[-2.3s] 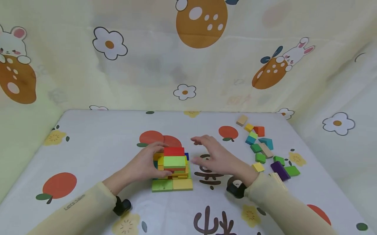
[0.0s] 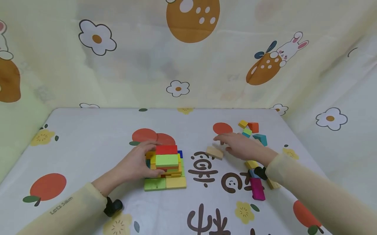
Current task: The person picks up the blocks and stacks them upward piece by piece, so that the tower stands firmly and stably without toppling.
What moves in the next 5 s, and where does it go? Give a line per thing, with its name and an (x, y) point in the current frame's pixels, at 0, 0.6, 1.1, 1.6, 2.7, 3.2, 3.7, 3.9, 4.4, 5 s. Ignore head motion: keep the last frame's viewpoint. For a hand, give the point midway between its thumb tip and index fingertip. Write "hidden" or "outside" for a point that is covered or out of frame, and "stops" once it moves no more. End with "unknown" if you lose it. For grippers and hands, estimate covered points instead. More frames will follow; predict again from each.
plain wooden rectangular block: (214, 152) (215, 154) (215, 156) (200, 142) (166, 148) stops
striped wooden rectangular block: (273, 185) (273, 185) (273, 185) (273, 185) (273, 185) (273, 185) (273, 185) (273, 185) (268, 178) (270, 179)
right hand: (224, 148) (225, 155) (225, 156) (211, 147) (180, 150) (186, 144) (249, 147) (261, 157) (276, 187) (278, 187)

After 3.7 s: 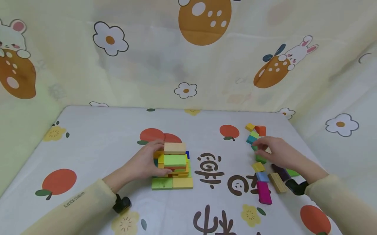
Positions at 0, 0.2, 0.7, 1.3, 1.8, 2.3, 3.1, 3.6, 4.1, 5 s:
striped wooden rectangular block: (278, 182) (278, 182) (278, 182) (279, 182) (281, 176) (224, 172) (221, 157) (181, 154) (174, 156) (175, 156)
right hand: (256, 150) (269, 160) (284, 191) (285, 190) (289, 183) (238, 174) (232, 160) (197, 155) (190, 156) (186, 153)

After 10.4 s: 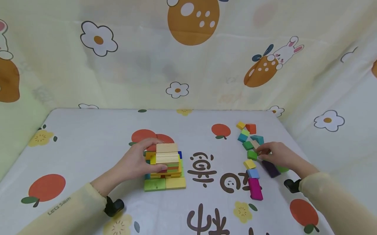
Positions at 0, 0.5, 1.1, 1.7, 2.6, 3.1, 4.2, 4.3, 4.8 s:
small green square block: (252, 155) (251, 157) (252, 145) (227, 170) stops
long green rectangular block: (283, 169) (283, 169) (283, 169) (283, 169) (280, 168) (278, 167) (279, 173) (279, 173) (282, 155)
right hand: (261, 154) (257, 158) (258, 147) (233, 171) (280, 166) (278, 175) (285, 178) (285, 178) (290, 162)

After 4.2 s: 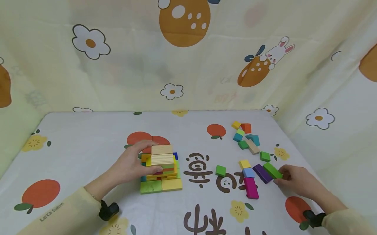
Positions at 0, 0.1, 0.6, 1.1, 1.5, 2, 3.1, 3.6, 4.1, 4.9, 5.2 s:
long green rectangular block: (273, 171) (274, 171) (276, 154) (226, 129) (173, 143) (163, 147) stops
purple rectangular block: (262, 174) (262, 174) (262, 174) (262, 174) (262, 174) (262, 174) (262, 174) (262, 172) (265, 174) (254, 138) (214, 132)
right hand: (280, 176) (280, 176) (284, 160) (236, 136) (188, 142) (177, 148) (214, 141) (265, 170) (273, 178) (263, 144) (228, 138)

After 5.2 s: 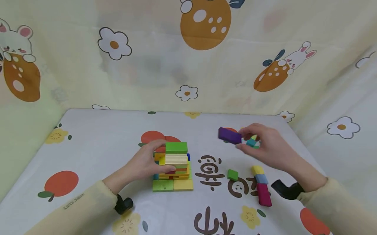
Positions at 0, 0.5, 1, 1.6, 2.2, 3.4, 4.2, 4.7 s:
small green square block: (233, 175) (233, 175) (233, 175) (233, 175) (233, 175) (233, 175) (233, 175) (204, 147)
purple rectangular block: (230, 136) (179, 156) stops
right hand: (242, 143) (195, 157) (193, 158) (188, 153) (188, 153) (235, 167) (238, 174) (215, 149)

